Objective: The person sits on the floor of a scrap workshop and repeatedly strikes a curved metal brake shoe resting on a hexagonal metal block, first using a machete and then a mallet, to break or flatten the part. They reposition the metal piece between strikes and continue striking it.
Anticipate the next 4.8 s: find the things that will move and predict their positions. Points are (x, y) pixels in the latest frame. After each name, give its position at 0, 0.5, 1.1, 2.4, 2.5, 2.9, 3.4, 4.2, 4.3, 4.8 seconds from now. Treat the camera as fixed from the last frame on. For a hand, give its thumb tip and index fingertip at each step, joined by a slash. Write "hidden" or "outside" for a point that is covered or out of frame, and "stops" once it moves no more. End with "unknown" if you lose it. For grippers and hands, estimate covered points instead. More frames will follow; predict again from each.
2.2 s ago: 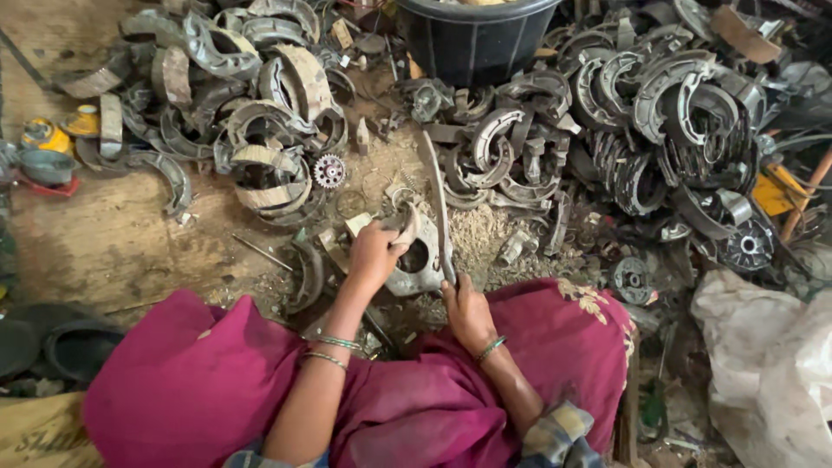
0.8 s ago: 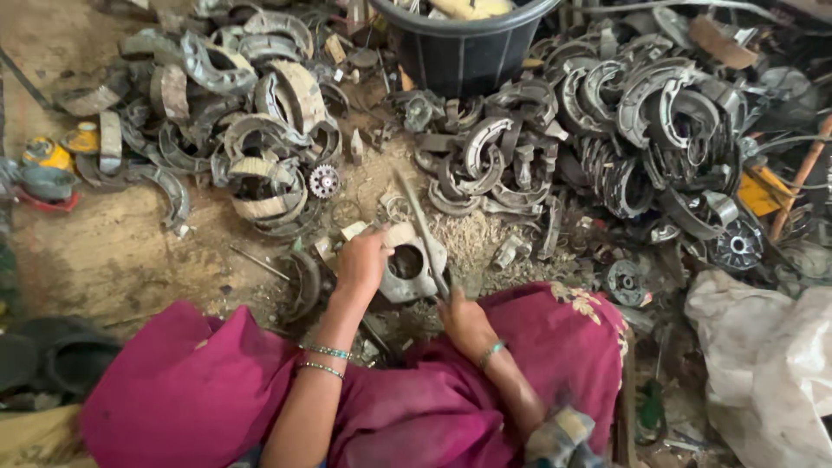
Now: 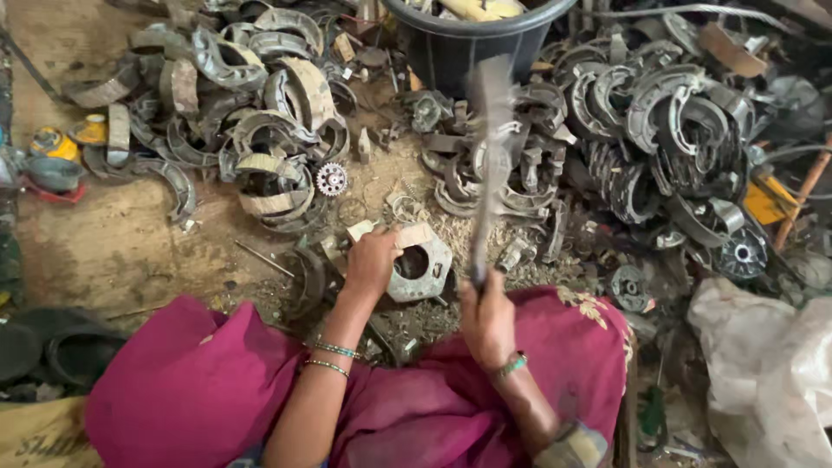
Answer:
machete: (491, 182) (472, 200) (462, 219) (441, 228) (442, 230) (442, 234) (442, 229) (451, 198) (428, 229) (426, 228)
brake shoe with tan lining: (411, 235) (404, 232) (401, 232) (453, 254) (435, 253) (401, 239) (396, 232) (405, 236) stops
left hand: (399, 248)/(398, 230) (381, 243)/(389, 235) (388, 258)/(382, 227) (424, 264)/(434, 256) (406, 260)/(417, 221) (396, 257)/(385, 229) (389, 252)/(378, 229) (387, 244)/(384, 241) (386, 250)/(385, 238) (386, 245)/(390, 234)
right hand: (470, 284)/(477, 282) (469, 283)/(482, 271) (463, 286)/(471, 282) (456, 276)/(451, 266) (443, 284)/(440, 277) (456, 276)/(472, 270) (453, 286)/(471, 273) (451, 286)/(462, 265) (435, 289)/(448, 263) (437, 282)/(442, 269)

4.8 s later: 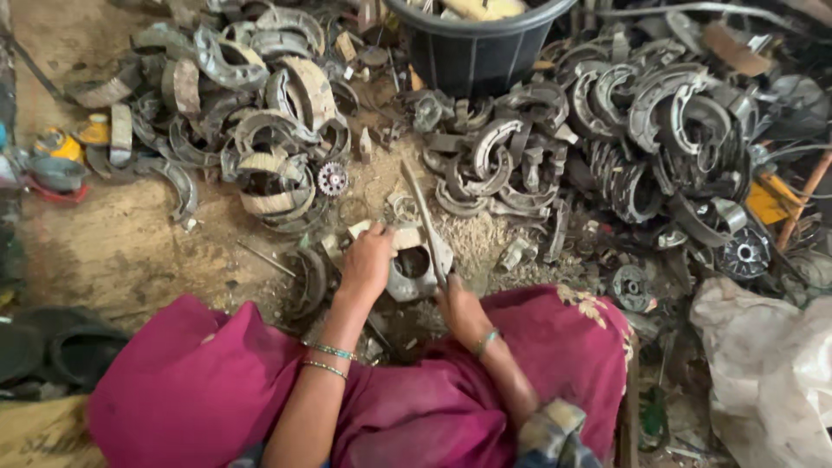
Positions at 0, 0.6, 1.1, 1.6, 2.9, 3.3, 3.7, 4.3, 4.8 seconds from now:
machete: (428, 227) (446, 217) (437, 227) (440, 220) (445, 221) (445, 220) (441, 221) (449, 231) (449, 231)
brake shoe with tan lining: (404, 238) (408, 239) (409, 239) (411, 240) (376, 227) (157, 113) (81, 142) stops
left hand: (387, 244)/(391, 233) (393, 241)/(392, 237) (395, 252)/(395, 240) (395, 250)/(395, 238) (386, 229)/(372, 220) (348, 187)/(290, 151) (334, 210)/(304, 188) (352, 235)/(328, 210) (358, 236)/(337, 209)
right hand: (439, 282)/(444, 268) (446, 280)/(457, 271) (446, 281)/(461, 273) (460, 289)/(468, 284) (473, 264)/(482, 247) (465, 268)/(474, 252) (452, 272)/(463, 256) (563, 230)/(578, 222) (534, 225)/(565, 190)

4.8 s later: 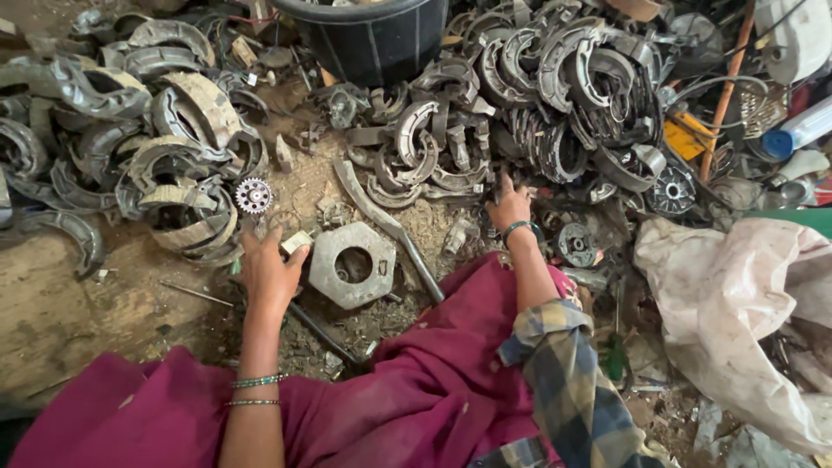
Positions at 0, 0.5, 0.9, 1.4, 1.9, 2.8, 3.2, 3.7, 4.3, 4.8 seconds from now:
grey curved metal brake shoe: (502, 192) (498, 193) (514, 197) (435, 260) (347, 230) (382, 252) (381, 251) (386, 251) (392, 258) (378, 264)
mallet with wooden handle: (592, 364) (592, 364) (592, 364) (592, 364) (588, 342) (584, 322) (606, 328) (514, 289) (425, 301) (377, 348)
left hand: (306, 249)/(279, 226) (312, 251)/(285, 227) (332, 254)/(310, 227) (431, 292)/(414, 247) (353, 263)/(342, 237) (374, 280)/(366, 255) (376, 281)/(369, 258) (383, 283)/(375, 260) (390, 278)/(384, 264) (342, 260)/(336, 261)
right hand: (484, 203)/(507, 163) (494, 200)/(517, 175) (506, 205)/(531, 193) (451, 231)/(449, 233) (524, 245)/(522, 233) (582, 314)/(564, 315) (588, 322)/(583, 327) (507, 319)/(509, 298) (434, 319)/(439, 302) (434, 329)/(395, 311)

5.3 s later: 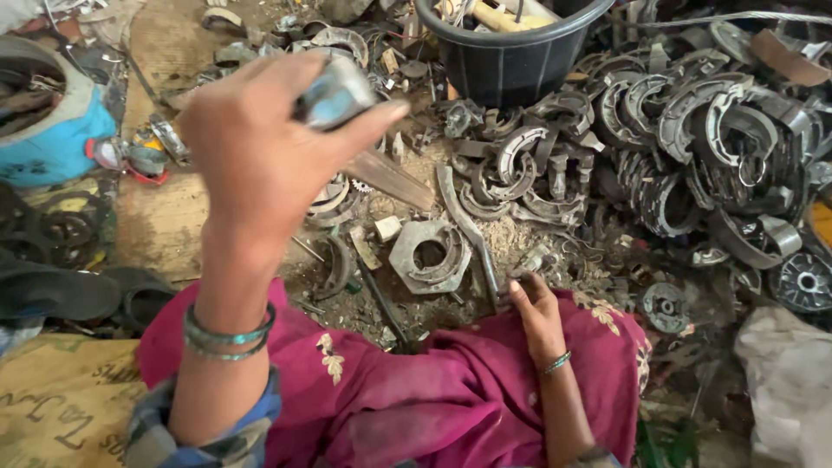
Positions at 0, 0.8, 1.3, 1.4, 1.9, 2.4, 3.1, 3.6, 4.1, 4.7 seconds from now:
grey curved metal brake shoe: (449, 260) (449, 260) (449, 260) (449, 260) (449, 260) (449, 260) (465, 261) stops
mallet with wooden handle: (364, 156) (416, 141) (381, 213) (376, 224) (398, 221) (380, 262) (513, 301) (533, 288) (545, 271) (589, 247)
left hand: (381, 117)/(323, 94) (441, 129)/(381, 109) (394, 188)/(355, 173) (386, 195)/(346, 176) (421, 204)/(380, 177) (370, 227)/(345, 212) (449, 291)/(440, 267) (452, 292)/(442, 278) (456, 298)/(447, 289) (454, 296)/(446, 284)
right hand: (515, 286)/(513, 276) (493, 298)/(493, 286) (483, 302)/(489, 286) (482, 301)/(488, 287) (480, 308)/(487, 294) (441, 322)/(474, 281) (514, 336)/(505, 343) (518, 343)/(520, 321) (522, 320)/(539, 307) (556, 316)/(575, 296)

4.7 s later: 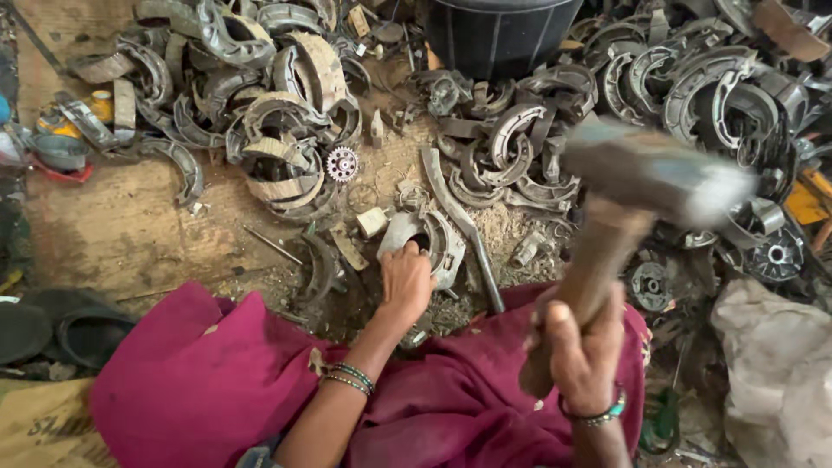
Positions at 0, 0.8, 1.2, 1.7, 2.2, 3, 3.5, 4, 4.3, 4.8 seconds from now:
grey curved metal brake shoe: (443, 246) (446, 242) (443, 239) (444, 242) (441, 241) (442, 240) (435, 231) stops
mallet with wooden handle: (602, 247) (684, 239) (514, 275) (501, 272) (658, 249) (726, 242) (516, 274) (523, 267) (520, 279) (532, 282)
left hand: (434, 278)/(425, 266) (435, 279)/(426, 265) (424, 269)/(422, 265) (423, 270)/(422, 266) (424, 267)/(423, 264) (424, 260)/(422, 257) (413, 260)/(416, 250) (430, 269)/(425, 253) stops
right hand: (553, 307)/(570, 284) (588, 293)/(593, 272) (506, 301)/(510, 294) (501, 303)/(512, 292) (585, 298)/(599, 282) (621, 293)/(634, 277) (511, 306)/(513, 294) (508, 303)/(515, 294) (511, 311)/(516, 306) (516, 305)/(521, 305)

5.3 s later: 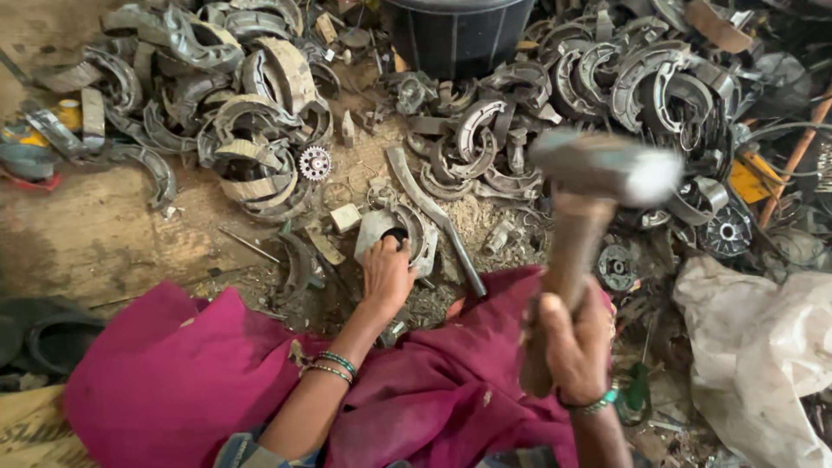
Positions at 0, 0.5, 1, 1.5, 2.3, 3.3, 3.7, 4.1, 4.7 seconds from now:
mallet with wooden handle: (575, 247) (478, 290) (612, 257) (497, 279) (502, 296) (571, 269) (468, 304) (573, 274) (483, 291)
right hand: (546, 295)/(548, 281) (470, 309)/(477, 308) (549, 306)/(555, 290) (493, 309)/(494, 303) (496, 322)/(497, 318) (541, 320)/(545, 300) (463, 326)/(472, 323) (541, 325)/(548, 306) (482, 308)/(477, 306)

